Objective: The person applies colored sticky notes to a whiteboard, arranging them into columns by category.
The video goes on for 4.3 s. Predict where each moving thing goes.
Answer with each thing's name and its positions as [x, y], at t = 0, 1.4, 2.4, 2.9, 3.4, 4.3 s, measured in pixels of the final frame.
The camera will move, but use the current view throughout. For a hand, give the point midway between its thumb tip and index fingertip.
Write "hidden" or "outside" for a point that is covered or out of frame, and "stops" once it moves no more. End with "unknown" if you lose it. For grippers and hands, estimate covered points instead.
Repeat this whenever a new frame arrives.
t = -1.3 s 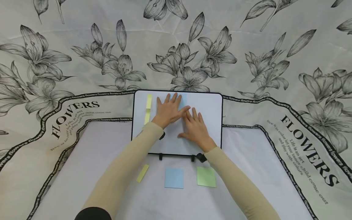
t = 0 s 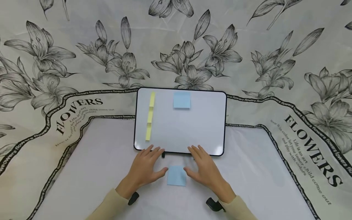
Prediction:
left hand: [171, 158] [155, 182] [156, 182] [163, 186] [172, 192] [179, 189]
right hand: [191, 157] [187, 179] [181, 179] [183, 178] [183, 179] [183, 170]

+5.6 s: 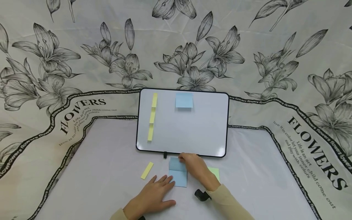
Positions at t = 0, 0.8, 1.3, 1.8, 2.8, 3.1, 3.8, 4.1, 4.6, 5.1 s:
blue sticky note: [177, 164] [177, 170] [177, 162] [186, 128] [182, 113] [182, 113] [182, 115] [182, 118] [182, 119] [185, 118]
right hand: [184, 159] [188, 170] [188, 160] [197, 130] [194, 115] [194, 115] [194, 119] [190, 122] [189, 128] [188, 130]

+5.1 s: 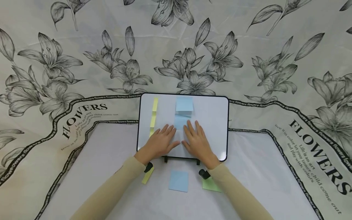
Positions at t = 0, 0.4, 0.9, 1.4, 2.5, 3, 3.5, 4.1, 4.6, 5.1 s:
left hand: [183, 136] [189, 124] [194, 122] [203, 122] [188, 126] [186, 148] [182, 163] [171, 175] [167, 184] [166, 187]
right hand: [188, 134] [188, 134] [188, 137] [189, 137] [191, 136] [196, 146] [192, 166] [192, 180] [188, 183] [185, 185]

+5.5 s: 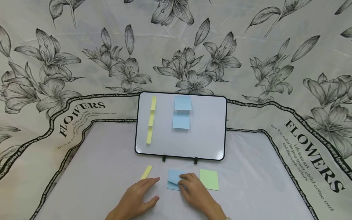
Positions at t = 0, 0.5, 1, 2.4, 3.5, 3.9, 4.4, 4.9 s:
blue sticky note: [175, 178] [176, 178] [176, 176] [177, 172] [182, 152] [184, 138] [181, 134] [180, 133]
left hand: [165, 187] [173, 197] [178, 196] [180, 195] [175, 192] stops
right hand: [185, 184] [185, 182] [185, 181] [186, 169] [191, 150] [194, 138] [191, 136] [190, 135]

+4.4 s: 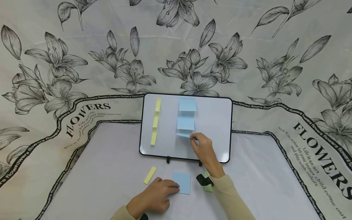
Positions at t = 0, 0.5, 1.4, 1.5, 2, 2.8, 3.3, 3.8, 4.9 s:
blue sticky note: [185, 136] [184, 135] [183, 139] [183, 140] [183, 142] [187, 141] stops
left hand: [180, 195] [180, 195] [180, 195] [180, 195] [186, 185] [190, 141] [200, 143] stops
right hand: [196, 137] [195, 137] [193, 143] [192, 144] [189, 149] [190, 153] stops

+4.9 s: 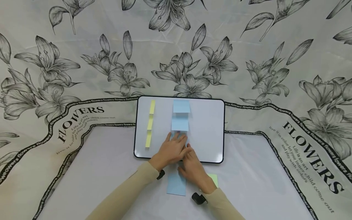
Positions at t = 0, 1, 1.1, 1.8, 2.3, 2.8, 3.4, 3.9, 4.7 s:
left hand: [194, 141] [188, 156] [187, 159] [179, 178] [183, 184] [188, 188] [203, 198] [213, 201] [213, 201]
right hand: [185, 156] [200, 168] [204, 170] [220, 181] [216, 185] [216, 188] [218, 184] [217, 176] [217, 173]

